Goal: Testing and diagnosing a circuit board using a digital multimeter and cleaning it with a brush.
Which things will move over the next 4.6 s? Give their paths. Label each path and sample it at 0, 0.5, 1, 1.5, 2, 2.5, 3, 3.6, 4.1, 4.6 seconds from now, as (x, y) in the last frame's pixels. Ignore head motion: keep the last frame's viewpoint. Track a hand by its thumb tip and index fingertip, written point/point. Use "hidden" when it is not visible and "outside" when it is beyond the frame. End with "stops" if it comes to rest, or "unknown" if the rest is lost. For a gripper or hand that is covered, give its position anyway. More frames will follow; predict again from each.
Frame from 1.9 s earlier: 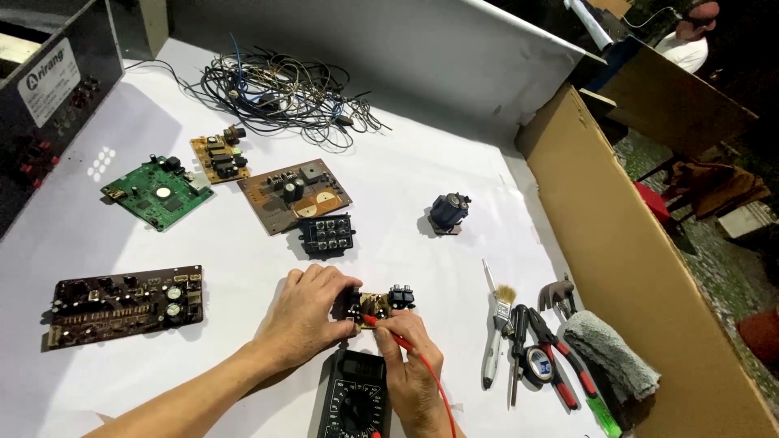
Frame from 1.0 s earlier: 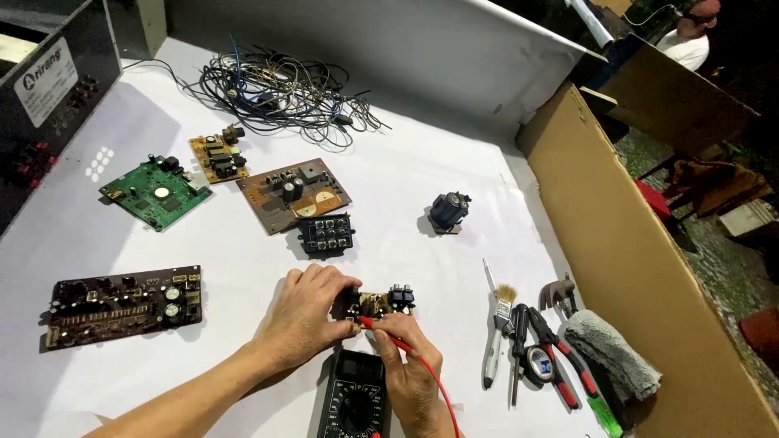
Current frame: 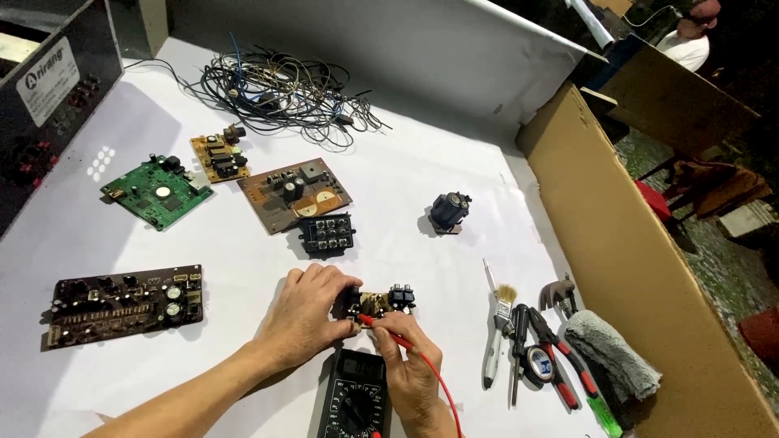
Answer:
right hand: (380, 331)/(373, 328) (377, 330)/(370, 323) (383, 326)/(375, 321) (395, 320)/(385, 321) (393, 326)/(381, 325) (393, 324)/(378, 317) (381, 326)/(372, 321) (379, 328)/(371, 319) (383, 335)/(380, 330) (390, 331)/(384, 329)

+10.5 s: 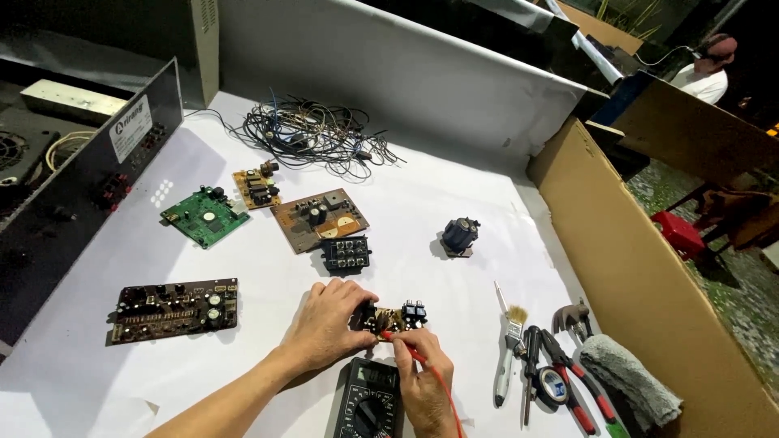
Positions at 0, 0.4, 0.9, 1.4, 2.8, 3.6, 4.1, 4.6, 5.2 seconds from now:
red multimeter probe: (405, 347) (428, 342) (427, 340) (418, 338) stops
right hand: (398, 342)/(391, 341) (425, 333)/(411, 339) (422, 333)/(411, 335) (415, 334)/(403, 332) stops

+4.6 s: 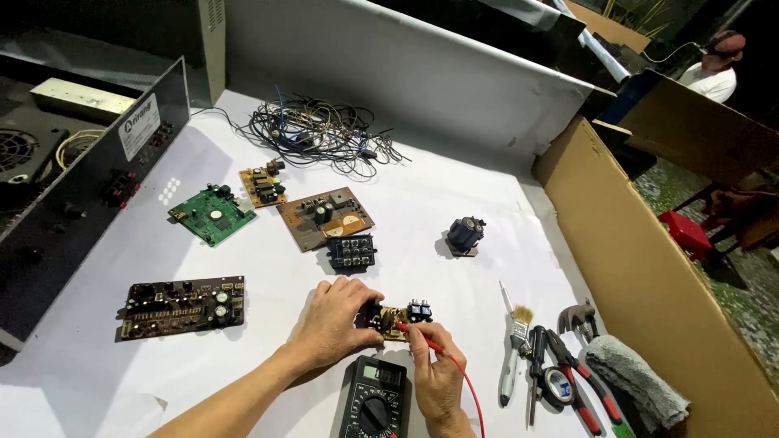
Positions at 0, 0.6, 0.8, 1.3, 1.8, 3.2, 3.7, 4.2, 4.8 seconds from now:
red multimeter probe: (420, 337) (421, 338) (421, 339) (420, 339) (423, 338) (420, 339) (420, 340) (438, 333) (426, 338)
right hand: (414, 331)/(405, 330) (415, 331)/(407, 332) (414, 332)/(406, 337) (412, 331)/(403, 335) (415, 330)/(404, 331) (412, 333)/(403, 333) (412, 334)/(404, 335) (428, 330)/(426, 322) (417, 332)/(410, 329)

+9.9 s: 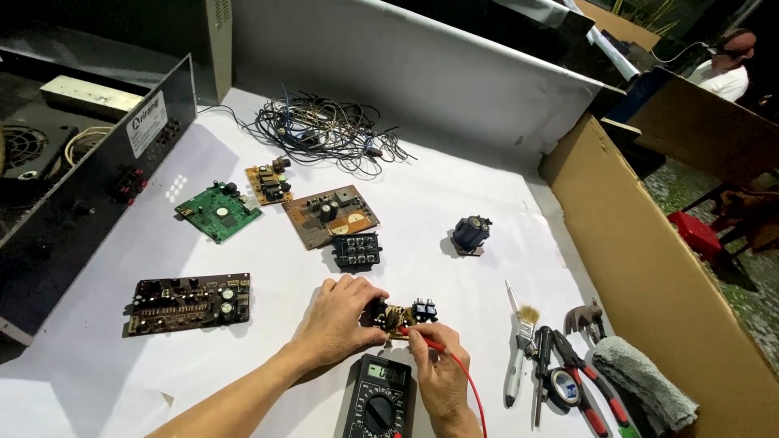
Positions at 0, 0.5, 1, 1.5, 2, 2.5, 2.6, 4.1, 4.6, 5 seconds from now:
red multimeter probe: (424, 339) (423, 340) (423, 339) (423, 340) (427, 340) (446, 335) (457, 334) (450, 335) (451, 330) (447, 329)
small yellow circuit board with black jacks: (399, 319) (399, 319) (399, 318) (399, 318) (401, 320) (400, 321) (401, 322) (393, 334) stops
left hand: (389, 337)/(385, 299) (389, 337)/(385, 299) (390, 336)/(385, 299) (389, 336)/(385, 300) (388, 335)/(385, 299) (389, 338)/(386, 300) (388, 337)/(385, 300) (374, 345)/(387, 299) outside unknown
right hand: (414, 335)/(409, 332) (414, 334)/(409, 331) (413, 334)/(409, 331) (413, 334)/(409, 330) (415, 334)/(411, 332) (439, 330)/(429, 335) (454, 326)/(439, 332) (441, 323)/(432, 336) stops

